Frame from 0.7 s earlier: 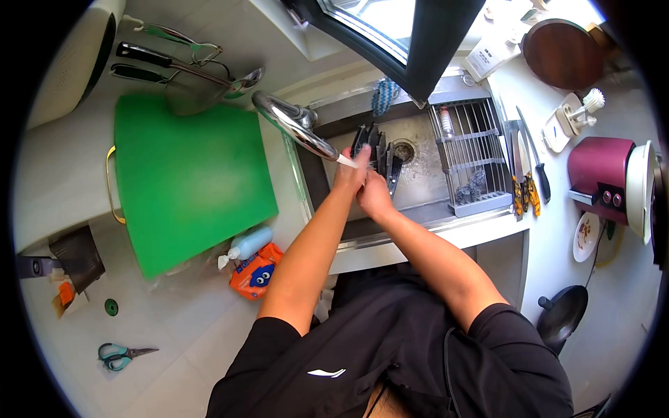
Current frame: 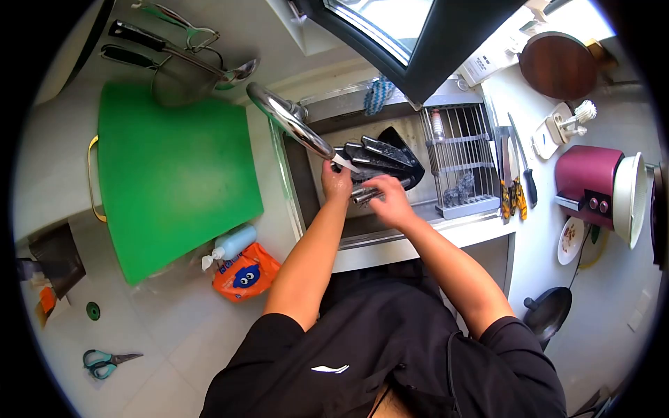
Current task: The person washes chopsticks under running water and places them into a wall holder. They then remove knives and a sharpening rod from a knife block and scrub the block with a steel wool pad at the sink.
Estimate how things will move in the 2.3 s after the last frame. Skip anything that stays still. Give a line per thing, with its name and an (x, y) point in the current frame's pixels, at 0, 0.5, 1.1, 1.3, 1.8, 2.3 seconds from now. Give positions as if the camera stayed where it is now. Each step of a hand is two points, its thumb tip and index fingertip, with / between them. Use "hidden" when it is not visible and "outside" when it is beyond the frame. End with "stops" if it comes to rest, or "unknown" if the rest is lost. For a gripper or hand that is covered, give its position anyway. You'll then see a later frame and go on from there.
black knife block: (383, 165) (376, 173) (382, 159) (375, 166) (376, 164) (366, 170)
left hand: (349, 160)/(334, 153) (337, 172)/(328, 164) (356, 147)/(349, 145) (343, 150)/(361, 145) (361, 155)/(365, 154) (345, 162)/(361, 159)
right hand: (373, 197)/(369, 187) (385, 186)/(384, 187) (372, 183)/(379, 172) (371, 176)/(378, 163) (375, 152)/(380, 150) (350, 121)/(356, 116)

